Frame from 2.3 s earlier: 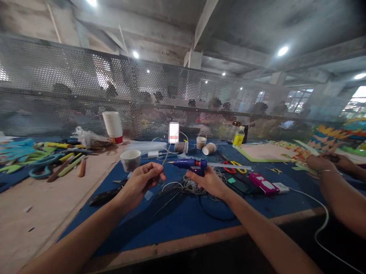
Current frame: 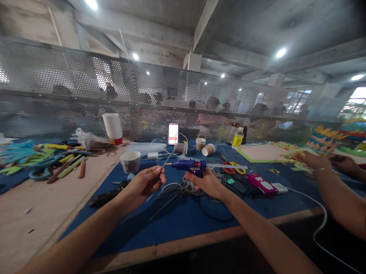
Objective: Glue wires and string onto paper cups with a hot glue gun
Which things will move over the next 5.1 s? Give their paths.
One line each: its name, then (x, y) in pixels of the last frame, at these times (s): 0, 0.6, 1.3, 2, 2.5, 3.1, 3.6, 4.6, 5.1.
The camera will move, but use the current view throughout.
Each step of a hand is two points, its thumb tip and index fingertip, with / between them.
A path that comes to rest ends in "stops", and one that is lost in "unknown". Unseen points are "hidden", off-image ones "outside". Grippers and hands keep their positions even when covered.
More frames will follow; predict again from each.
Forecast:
blue hot glue gun: (190, 165) (193, 163) (217, 158) (216, 161) (219, 153) (212, 163) stops
short piece of grey string: (165, 164) (161, 161) (158, 166) (161, 167) (161, 174) (161, 170) (160, 167) (143, 157) (156, 162)
left hand: (163, 169)/(164, 173) (161, 167)/(161, 170) (160, 168)/(159, 170) (160, 170)/(161, 172) (164, 175)/(163, 176) (162, 175)/(161, 174) (162, 172)/(161, 171) (149, 161)/(147, 160) (159, 168)/(160, 168)
right hand: (186, 175)/(186, 176) (189, 171)/(190, 174) (220, 164)/(224, 160) (218, 166)/(223, 162) (220, 160)/(225, 155) (215, 168)/(218, 164) (205, 161)/(205, 158) (161, 180)/(160, 180) (157, 171)/(159, 172)

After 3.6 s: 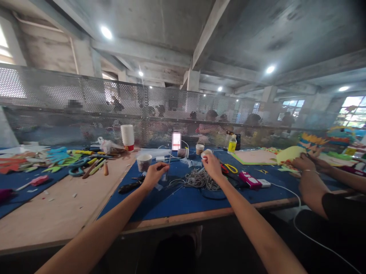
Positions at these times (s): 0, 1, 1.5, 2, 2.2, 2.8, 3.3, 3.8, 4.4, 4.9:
short piece of grey string: (169, 164) (157, 156) (166, 160) (173, 158) (172, 160) (171, 157) (174, 154) (175, 154) (176, 158) (174, 160)
string-wrapped paper cup: (144, 162) (144, 162) (144, 162) (145, 162) (144, 161) (155, 161) (161, 163) (165, 168) (167, 171) (167, 170)
left hand: (171, 167)/(169, 167) (161, 158)/(160, 159) (168, 164)/(168, 165) (150, 162)/(139, 151) (151, 165)/(143, 156) (160, 165)/(155, 153) (165, 168)/(160, 154) (166, 172)/(165, 159) (167, 175)/(169, 160) (166, 174)/(168, 159)
right hand: (203, 161)/(203, 159) (169, 174)/(168, 175) (167, 166)/(168, 168) (174, 163)/(174, 163) (173, 164)/(173, 164) (173, 160)/(173, 160) (180, 155)/(178, 154) (181, 154)/(178, 154) (182, 157)/(180, 157) (180, 158)/(178, 159)

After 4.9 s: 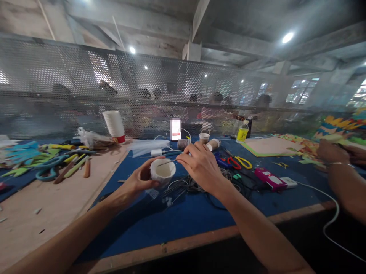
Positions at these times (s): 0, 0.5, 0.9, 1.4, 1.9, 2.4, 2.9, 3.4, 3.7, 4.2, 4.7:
right hand: (180, 159)/(178, 158) (179, 159)/(178, 159) (179, 160)/(180, 161) (177, 162)/(179, 163) stops

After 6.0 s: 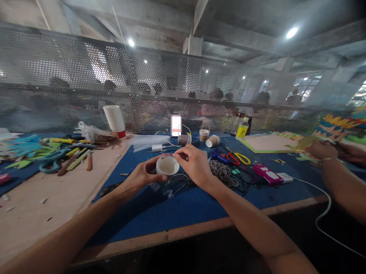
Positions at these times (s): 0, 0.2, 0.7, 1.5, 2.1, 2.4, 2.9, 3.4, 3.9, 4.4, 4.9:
right hand: (175, 154)/(175, 156) (175, 154)/(175, 156) (174, 151)/(175, 154) (173, 149)/(174, 151) (173, 147)/(174, 151) (172, 146)/(174, 150) (173, 146)/(173, 150) (173, 146)/(174, 151) (172, 146)/(173, 149) (171, 146)/(172, 149) (171, 148)/(170, 150)

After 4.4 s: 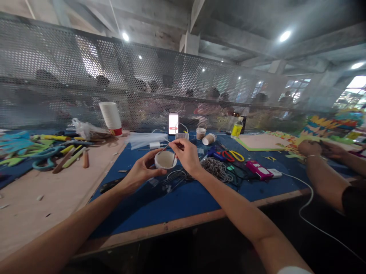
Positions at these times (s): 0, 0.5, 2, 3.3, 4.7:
left hand: (167, 171)/(165, 150) (165, 169)/(163, 149) (168, 164)/(165, 151) (161, 147)/(163, 145) (166, 152)/(165, 155)
right hand: (170, 143)/(170, 146) (170, 145)/(169, 147) (166, 148)/(165, 149) (166, 143)/(163, 143) (168, 142)/(164, 143)

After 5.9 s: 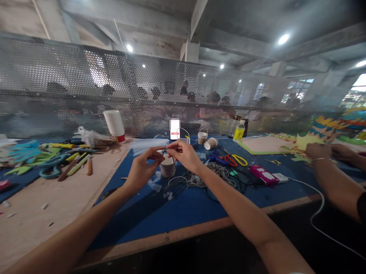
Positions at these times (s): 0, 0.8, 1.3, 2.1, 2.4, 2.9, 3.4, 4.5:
short piece of grey string: (166, 149) (167, 152) (171, 143) (165, 146) (166, 146) (167, 148) (166, 149) (165, 151)
left hand: (164, 158)/(165, 148) (162, 159)/(168, 152) (171, 168)/(165, 147) (171, 170)/(165, 153) (170, 170)/(164, 154) (169, 170)/(166, 154) (163, 158)/(165, 152) (165, 156)/(164, 155)
right hand: (167, 150)/(167, 148) (168, 152)/(170, 153) (174, 143)/(172, 143) (165, 145)/(167, 147) (166, 146)/(167, 148) (167, 147)/(169, 149) stops

